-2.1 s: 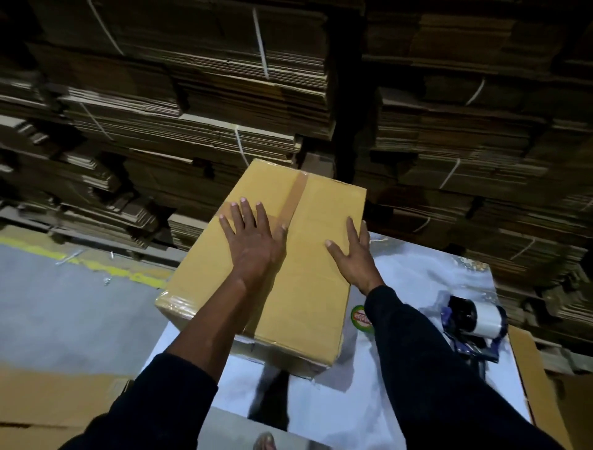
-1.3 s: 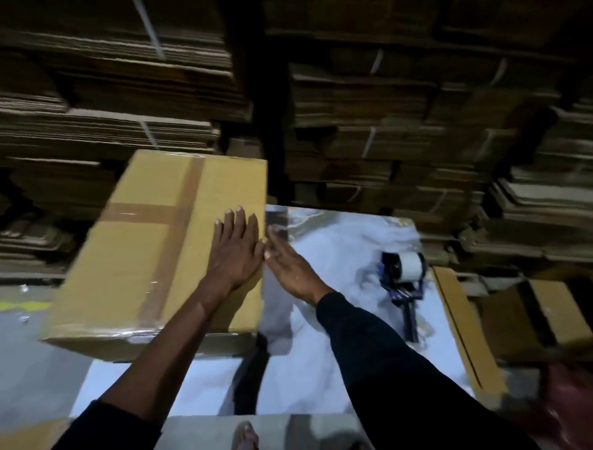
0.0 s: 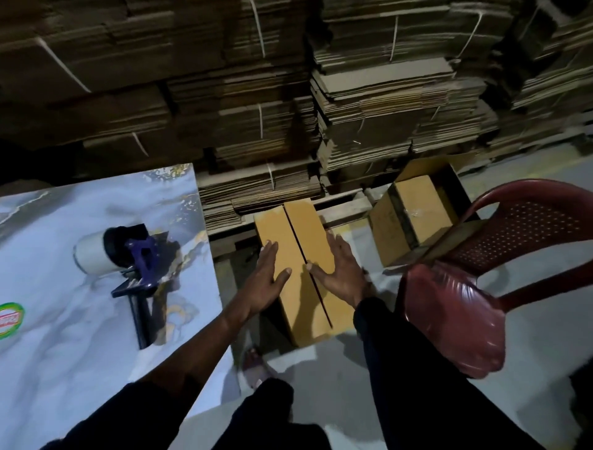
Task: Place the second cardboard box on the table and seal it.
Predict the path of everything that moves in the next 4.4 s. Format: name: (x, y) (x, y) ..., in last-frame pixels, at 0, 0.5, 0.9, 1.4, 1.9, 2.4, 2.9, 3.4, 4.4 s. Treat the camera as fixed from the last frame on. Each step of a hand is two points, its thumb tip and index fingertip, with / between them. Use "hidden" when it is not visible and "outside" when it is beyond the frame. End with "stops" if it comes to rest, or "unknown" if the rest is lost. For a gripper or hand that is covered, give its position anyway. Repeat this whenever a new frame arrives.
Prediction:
long narrow orange-brown cardboard box: (306, 271) (306, 271) (307, 268) (316, 262) (353, 238) (330, 270) (60, 372) outside outside
left hand: (291, 269)/(276, 241) (298, 258)/(274, 246) (293, 257)/(266, 258) (306, 250)/(278, 246) (336, 212)/(284, 209) (294, 222)/(204, 210) outside outside outside
right hand: (308, 263)/(330, 231) (309, 253)/(324, 228) (301, 258)/(321, 233) (312, 250)/(337, 223) (345, 212)/(380, 168) (318, 224)/(389, 134) outside/(80, 143) outside outside

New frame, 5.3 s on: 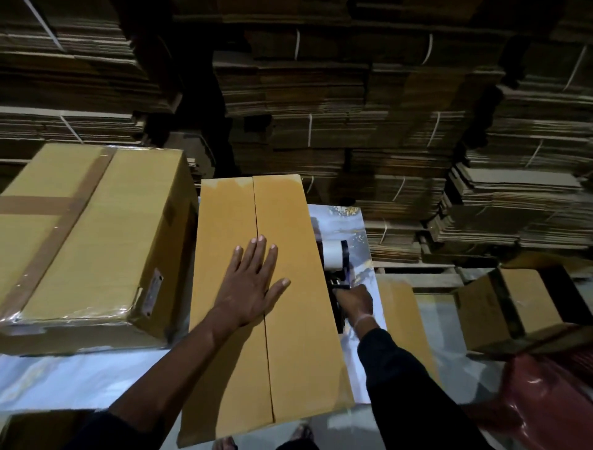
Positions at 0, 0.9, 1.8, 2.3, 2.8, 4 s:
long narrow orange-brown cardboard box: (262, 297) (286, 277) stops
blue and black tape gun: (335, 271) (371, 226) (281, 141) (269, 142) (268, 148) (272, 156)
left hand: (285, 279)/(272, 244) (284, 276)/(274, 240) (255, 190)/(240, 165) (238, 168)/(233, 153) (246, 173)/(247, 160) (248, 176)/(245, 180)
right hand: (333, 293)/(344, 298) (364, 244)/(364, 249) (270, 155)/(266, 156) (258, 155)/(260, 159) (257, 160)/(260, 164) (255, 173)/(263, 180)

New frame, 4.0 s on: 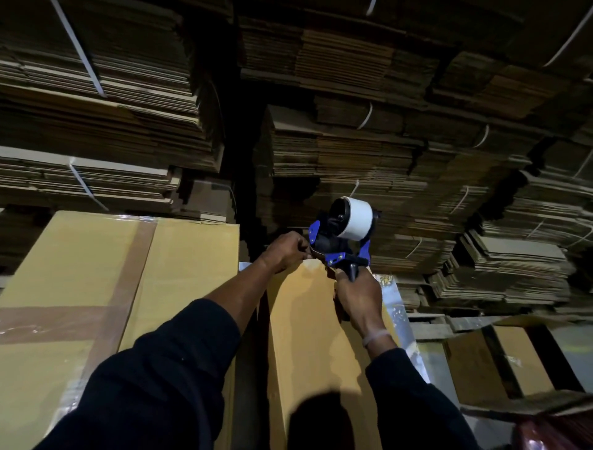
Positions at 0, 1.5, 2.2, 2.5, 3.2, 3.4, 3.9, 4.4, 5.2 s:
blue and black tape gun: (343, 239) (334, 248) (342, 281) (342, 285) (342, 286) (347, 298) (345, 287) (344, 285) (355, 324)
left hand: (309, 258)/(306, 262) (307, 268)/(307, 271) (302, 263)/(306, 260) (303, 253)/(305, 259) (307, 262)/(309, 268) (314, 261)/(317, 265) (297, 294)/(295, 265) (308, 315)/(302, 288) (300, 313)/(294, 284)
right hand: (338, 269)/(342, 275) (334, 279)/(339, 283) (344, 319)/(348, 322) (341, 323)/(343, 325) (344, 326)/(348, 327) (350, 344)/(354, 342) (345, 327)/(346, 324) (346, 326)/(349, 326) (356, 371)/(360, 368)

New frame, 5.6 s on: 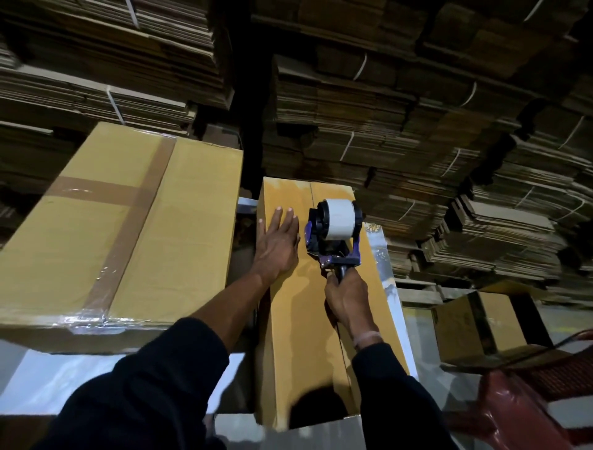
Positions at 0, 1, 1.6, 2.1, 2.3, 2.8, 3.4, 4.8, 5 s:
long narrow orange-brown cardboard box: (320, 297) (320, 297) (320, 297) (320, 297) (324, 288) (327, 263) (350, 298) stops
blue and black tape gun: (335, 238) (342, 271) (349, 306) (350, 305) (349, 305) (349, 262) (364, 315) (368, 415) (366, 411)
left hand: (295, 242)/(295, 214) (299, 270)/(294, 241) (299, 272)/(294, 247) (341, 414)/(312, 348) (339, 429)/(310, 349) (342, 364)/(309, 302) (341, 362)/(309, 298) (319, 365)/(313, 296) (298, 340)/(341, 308)
right hand: (332, 275)/(335, 278) (342, 310)/(347, 310) (347, 350)/(353, 351) (348, 351)/(351, 350) (347, 349)/(350, 347) (348, 304)/(350, 303) (363, 363)/(366, 360) outside outside/(345, 442)

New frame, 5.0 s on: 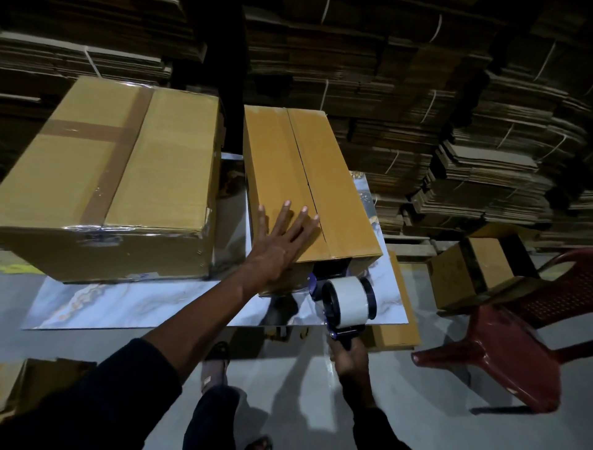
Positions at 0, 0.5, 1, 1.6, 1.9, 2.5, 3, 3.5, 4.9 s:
long narrow orange-brown cardboard box: (306, 184) (306, 184) (306, 184) (306, 184) (306, 184) (303, 170) (297, 165) (297, 165) (300, 181)
blue and black tape gun: (345, 308) (337, 297) (338, 285) (342, 281) (363, 285) (404, 254) (402, 191) (387, 161) (355, 153)
left hand: (280, 252)/(313, 214) (300, 248)/(336, 229) (306, 238)/(335, 220) (313, 236)/(335, 216) (312, 238)/(334, 215) (340, 237)/(346, 209) (332, 233)/(345, 201) (348, 228)/(343, 196) (291, 106)/(275, 93)
right hand: (326, 338)/(329, 336) (369, 312)/(361, 288) (320, 302)/(334, 295) (355, 311)/(360, 308) (364, 305)/(369, 314) (372, 276)/(382, 282) (362, 215)/(375, 225) (351, 189)/(365, 201) (338, 174)/(346, 181)

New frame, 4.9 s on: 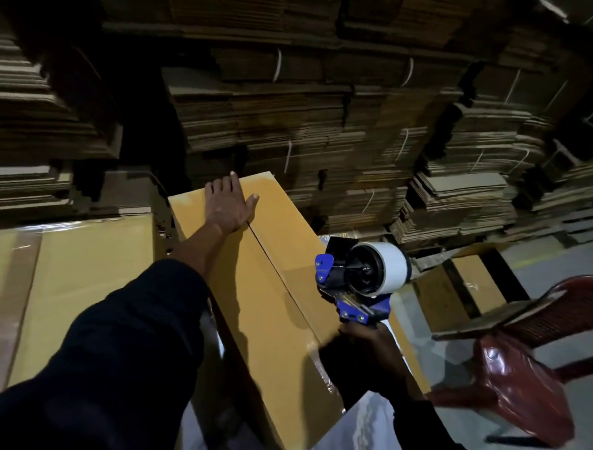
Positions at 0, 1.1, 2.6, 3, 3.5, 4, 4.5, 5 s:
long narrow orange-brown cardboard box: (283, 297) (340, 345) (309, 437) (306, 422) (308, 411) (305, 386) stops
blue and black tape gun: (358, 283) (419, 278) (419, 355) (392, 256) (364, 216) (318, 207) (310, 214) (313, 212)
left hand: (254, 195)/(229, 177) (288, 265)/(246, 244) (322, 343)/(257, 307) (315, 330)/(261, 310) (319, 300)/(269, 281) (284, 237)/(263, 223) (267, 237)/(256, 219) (267, 231)/(264, 232)
right hand: (342, 321)/(355, 328) (414, 314)/(438, 328) (403, 406)/(422, 423) (380, 276)/(391, 300) (358, 233)/(362, 246) (326, 231)/(329, 240) (316, 238)/(321, 248) (319, 237)/(323, 246)

